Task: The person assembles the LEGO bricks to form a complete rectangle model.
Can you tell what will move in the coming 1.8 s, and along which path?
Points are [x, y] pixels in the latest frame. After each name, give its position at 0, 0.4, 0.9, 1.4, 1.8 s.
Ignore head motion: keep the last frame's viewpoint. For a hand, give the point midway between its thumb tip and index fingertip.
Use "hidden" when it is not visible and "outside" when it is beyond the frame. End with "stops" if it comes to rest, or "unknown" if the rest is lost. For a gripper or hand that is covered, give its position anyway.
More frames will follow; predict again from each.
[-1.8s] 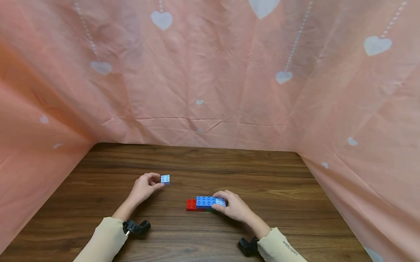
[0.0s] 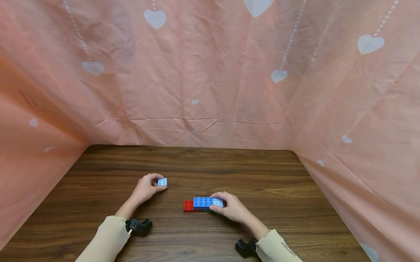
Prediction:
small light blue square LEGO brick: [162, 183] [166, 186] [168, 189] [173, 194] [179, 197]
left hand: [169, 183] [172, 186] [174, 190] [180, 195] [186, 198]

